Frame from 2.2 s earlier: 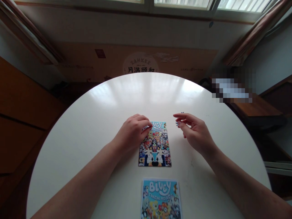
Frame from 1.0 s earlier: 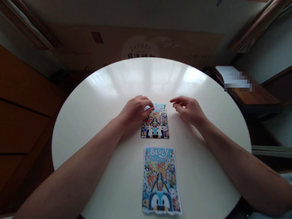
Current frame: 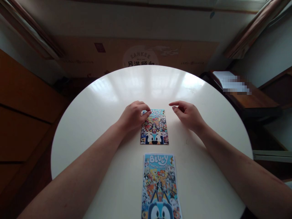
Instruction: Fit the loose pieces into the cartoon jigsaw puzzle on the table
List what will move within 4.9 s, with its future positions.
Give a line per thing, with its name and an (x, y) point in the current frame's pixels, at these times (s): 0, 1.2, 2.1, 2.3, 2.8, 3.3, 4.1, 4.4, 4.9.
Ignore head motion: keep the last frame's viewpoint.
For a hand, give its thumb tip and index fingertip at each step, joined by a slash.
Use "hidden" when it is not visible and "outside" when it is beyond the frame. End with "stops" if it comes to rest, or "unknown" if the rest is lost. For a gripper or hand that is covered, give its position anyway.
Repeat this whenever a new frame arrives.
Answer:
left hand: (150, 112)/(150, 113) (150, 105)/(146, 117) (145, 106)/(145, 111) (145, 109)/(147, 110) (148, 112)/(146, 110) stops
right hand: (173, 109)/(169, 107) (177, 106)/(176, 120) (179, 103)/(176, 119) (179, 103)/(176, 118) (179, 102)/(176, 118) (173, 105)/(167, 111) (173, 106)/(168, 103) stops

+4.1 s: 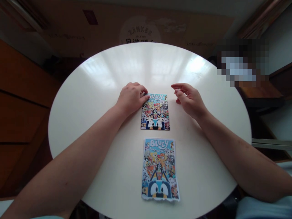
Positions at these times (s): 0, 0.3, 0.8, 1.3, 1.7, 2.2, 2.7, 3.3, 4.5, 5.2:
left hand: (148, 96)/(147, 95) (148, 96)/(147, 95) (149, 96)/(147, 95) (148, 96)/(146, 95) (148, 96)/(146, 96) (148, 96)/(146, 94) (148, 96)/(148, 94) (148, 97)/(148, 94) (145, 82)/(147, 91) (136, 76)/(141, 78)
right hand: (175, 91)/(170, 87) (175, 90)/(171, 86) (175, 90)/(171, 86) (178, 88)/(175, 83) (178, 87)/(175, 82) (178, 87)/(176, 82) (181, 86)/(177, 82) (185, 83)/(180, 80) (213, 71)/(201, 88) (211, 72)/(191, 90)

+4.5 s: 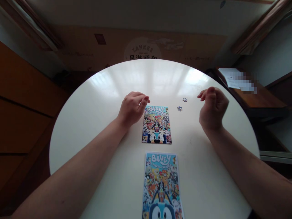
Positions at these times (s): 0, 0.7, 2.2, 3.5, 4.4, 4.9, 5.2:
left hand: (148, 97)/(150, 104) (140, 91)/(144, 92) (133, 90)/(130, 97) (137, 90)/(132, 99) (136, 91)/(130, 100) (139, 93)/(133, 101) (139, 93)/(133, 101)
right hand: (213, 88)/(202, 102) (210, 87)/(192, 103) (198, 92)/(190, 99) (205, 87)/(195, 99) (201, 89)/(193, 99) stops

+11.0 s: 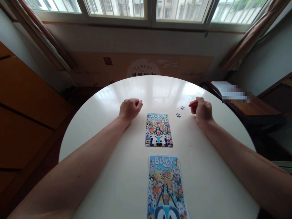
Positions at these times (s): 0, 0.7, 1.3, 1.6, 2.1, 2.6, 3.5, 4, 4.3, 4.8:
left hand: (140, 102)/(136, 109) (141, 102)/(136, 109) (141, 102)/(136, 109) (141, 102)/(136, 109) (141, 102)/(136, 109) (142, 101)/(138, 109) (145, 104)/(142, 110) (150, 111)/(152, 113) (150, 111)/(152, 113) (149, 109)/(151, 111)
right hand: (196, 97)/(191, 106) (183, 108)/(183, 106) (184, 109)/(183, 108) (187, 110)/(184, 107) (187, 110)/(186, 108) (188, 110)/(187, 107) (187, 110)/(185, 107) (184, 108)/(182, 106) stops

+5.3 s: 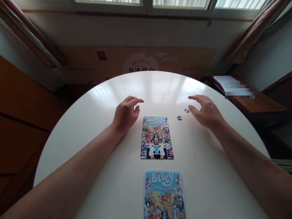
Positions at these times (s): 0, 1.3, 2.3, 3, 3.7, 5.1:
small blue and white jigsaw piece: (187, 110) (187, 110) (187, 110) (187, 111) (190, 114) (163, 142)
left hand: (137, 107)/(144, 104) (132, 106)/(141, 103) (134, 104)/(139, 95) (130, 106)/(139, 101) (129, 102)/(138, 99) (161, 142)/(162, 144)
right hand: (190, 107)/(188, 98) (194, 107)/(190, 99) (190, 108)/(187, 100) (190, 108)/(187, 105) (188, 114)/(189, 113) (164, 141)/(159, 130)

